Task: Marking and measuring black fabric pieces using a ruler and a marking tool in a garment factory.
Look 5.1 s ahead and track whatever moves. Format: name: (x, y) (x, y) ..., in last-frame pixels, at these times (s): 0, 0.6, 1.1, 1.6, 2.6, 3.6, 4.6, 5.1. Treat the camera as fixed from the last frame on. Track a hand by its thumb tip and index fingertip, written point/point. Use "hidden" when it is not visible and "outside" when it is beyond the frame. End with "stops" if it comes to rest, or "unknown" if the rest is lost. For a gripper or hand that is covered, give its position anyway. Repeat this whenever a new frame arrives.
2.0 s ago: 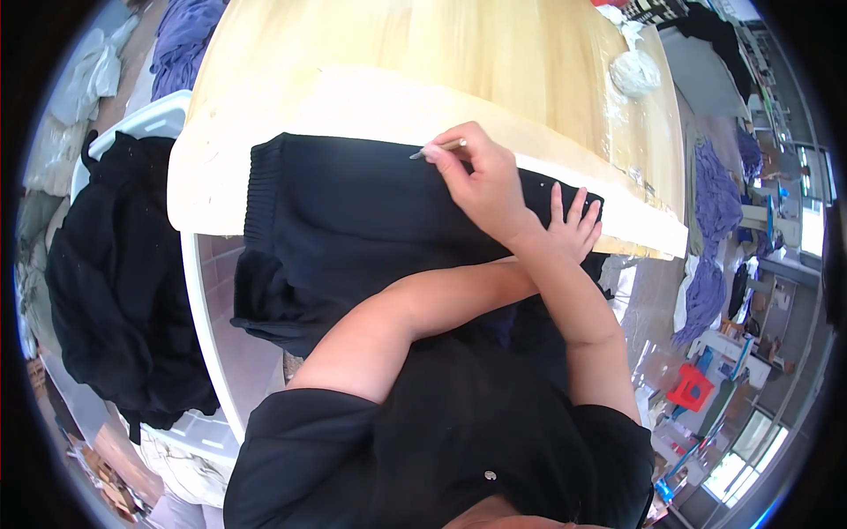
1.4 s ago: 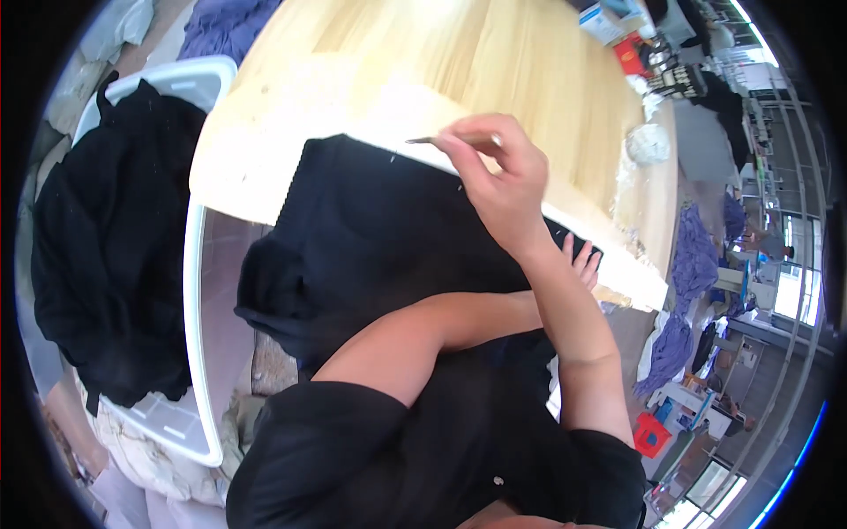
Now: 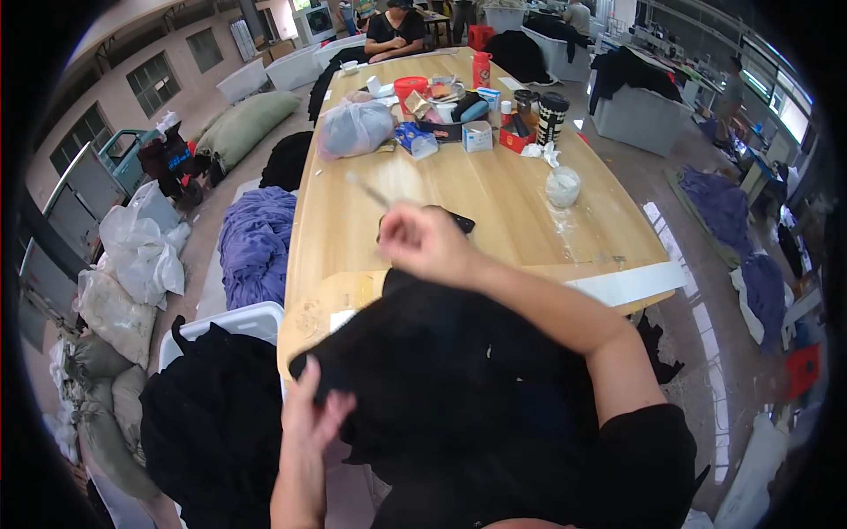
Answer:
thin marking brush: (376, 197) (552, 121) hidden hidden (565, 246) (567, 271) (574, 271) (580, 266)
black knit garment: (443, 364) (491, 273) (450, 216) (477, 180) (424, 246) (428, 274) (455, 269) (473, 271)
left hand: (309, 358)/(325, 359) (500, 109)/(504, 119) outside (335, 113)/(348, 120) (350, 289)/(344, 298) (348, 323)/(343, 327) (563, 314)/(568, 308) (566, 315)/(574, 309)
right hand: (381, 252)/(386, 239) (513, 162)/(530, 134) (561, 139)/(567, 125) (614, 145)/(612, 133) (578, 272)/(567, 261) (581, 296)/(568, 286) (582, 291)/(570, 283) (582, 289)/(574, 280)

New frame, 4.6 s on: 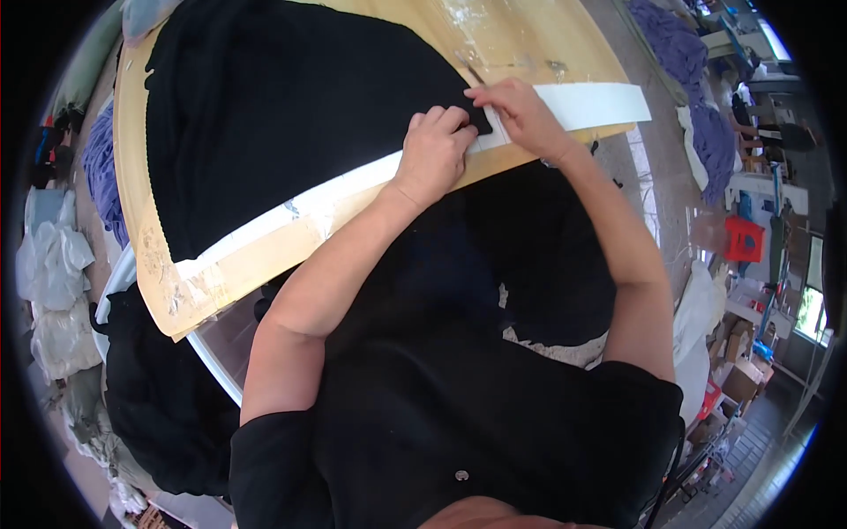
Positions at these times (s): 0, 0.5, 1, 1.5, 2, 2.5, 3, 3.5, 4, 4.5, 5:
thin marking brush: (478, 79) (494, 72) outside (514, 1) (531, 90) (503, 115) (419, 132) (276, 187) (203, 227) outside outside
black knit garment: (285, 112) (320, 104) (304, 87) (300, 93) (291, 107) (293, 108) (290, 113) (274, 124) (274, 112) (266, 109) (277, 90)
left hand: (465, 143)/(472, 134) (470, 144)/(482, 136) (496, 179)/(489, 145) (499, 183)/(492, 142) (496, 186)/(502, 147) (494, 183)/(503, 145) (471, 163)/(471, 136) (498, 163)/(501, 138) (515, 178)/(516, 144) (514, 172)/(517, 138) (194, 94)/(176, 76)
right hand: (494, 107)/(473, 96) (494, 104)/(480, 92) outside outside (545, 81)/(547, 76) (505, 111)/(511, 108) (415, 129)/(427, 124) (292, 177)/(305, 163) (219, 220)/(225, 207) outside outside

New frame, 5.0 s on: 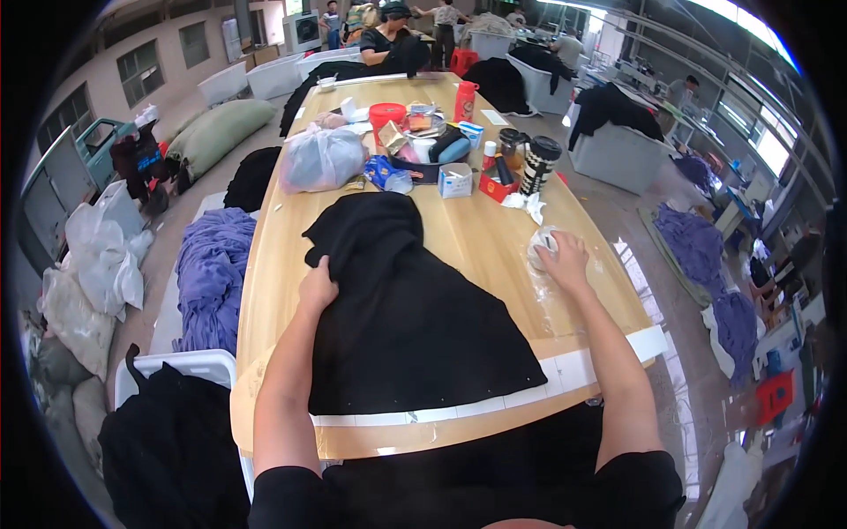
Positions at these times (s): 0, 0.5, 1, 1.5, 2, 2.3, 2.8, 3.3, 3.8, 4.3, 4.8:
black knit garment: (404, 317) (143, 274) (189, 485) (201, 524) stops
black knit garment: (437, 476) (437, 476) (413, 495) (418, 486) (413, 494) (427, 500) (437, 480) (420, 492) (437, 484) (480, 467) (458, 503)
left hand: (335, 283)/(323, 256) (69, 335)/(75, 307) outside (368, 478)/(348, 463) (345, 481)/(342, 483) (323, 486)/(334, 482) (333, 476)/(330, 469) (339, 468)/(343, 471) (412, 458)/(406, 438) (426, 454)/(420, 446) (462, 517)/(464, 507)
right hand: (540, 251)/(552, 236) (543, 368)/(540, 356) (434, 483)/(414, 462) (449, 503)/(438, 498) (485, 512)/(476, 511) outside (533, 521)/(542, 515) (539, 518)/(545, 511) (538, 515)/(543, 509) (531, 513)/(536, 515) (433, 385)/(431, 363)

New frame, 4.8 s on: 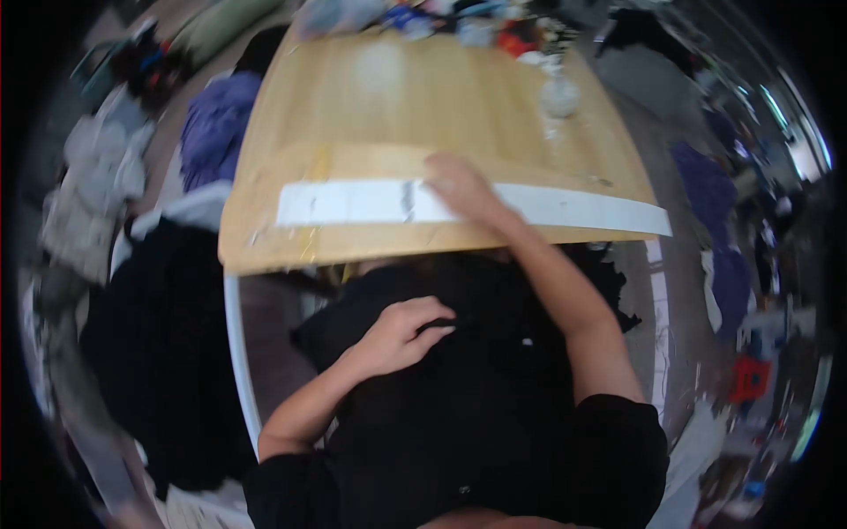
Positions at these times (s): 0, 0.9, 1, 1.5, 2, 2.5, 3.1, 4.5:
black knit garment: (443, 311) (425, 318) (425, 318) (438, 300) (427, 272) (423, 252) (423, 251) (438, 231)
left hand: (446, 333)/(450, 320) (421, 311)/(420, 300) (384, 272)/(385, 263) (212, 230)/(226, 220) (298, 241)/(299, 238) (309, 211)/(302, 215) (539, 233)/(544, 208) (541, 248)/(546, 213)
right hand: (430, 185)/(429, 165) (395, 210)/(391, 182) (398, 243)/(382, 246) (584, 289)/(584, 274) (590, 197)/(589, 192) (558, 198)/(562, 198) (552, 210)/(558, 201) (531, 212)/(532, 207)

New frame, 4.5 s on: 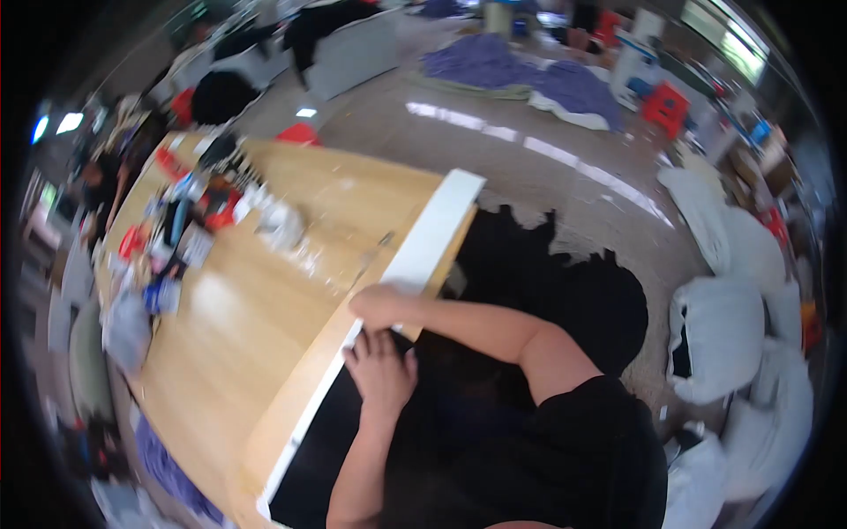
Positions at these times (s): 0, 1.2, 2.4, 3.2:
thin marking brush: hidden (278, 212) (363, 333) (300, 426)
black knit garment: (337, 443) (347, 443) (358, 440) (363, 445)
left hand: (409, 354)/(380, 328) (429, 357)/(392, 329) (423, 353)/(394, 322) (404, 341)/(387, 317)
right hand: (375, 326)/(372, 319) (285, 212)/(291, 211) (378, 316)/(379, 310) (322, 408)/(319, 403)

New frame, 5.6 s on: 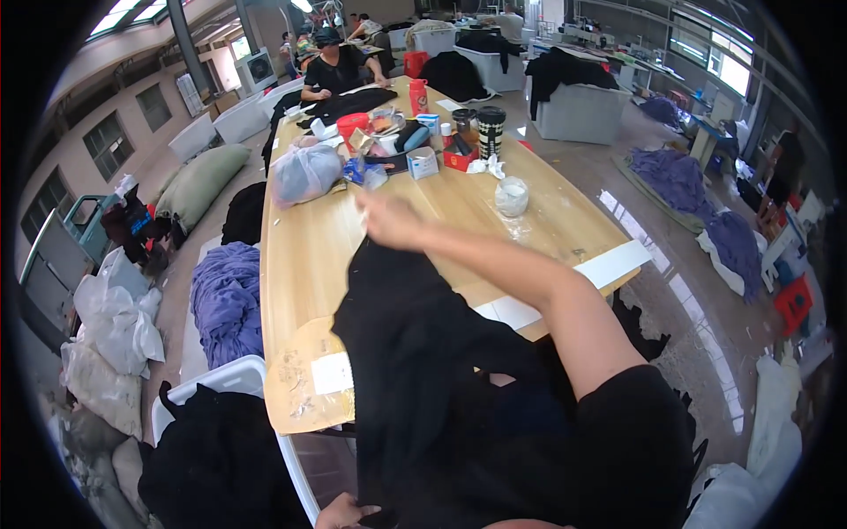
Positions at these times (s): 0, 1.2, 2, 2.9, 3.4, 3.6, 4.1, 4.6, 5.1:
thin marking brush: (360, 193) hidden (561, 228) (564, 269) (559, 275) (589, 259) (579, 256) (519, 185) hidden
black knit garment: (417, 357) (405, 215) (404, 267) (411, 300) (425, 297) (440, 295) (446, 285) (427, 292) (432, 294)
left hand: (381, 500)/(380, 505) (307, 145)/(328, 144) (316, 294)/(316, 305) (339, 367)/(332, 370) (525, 313)/(526, 304) (538, 314)/(545, 305) (541, 323)/(546, 307) (562, 350)/(552, 317) (558, 344)/(551, 313)

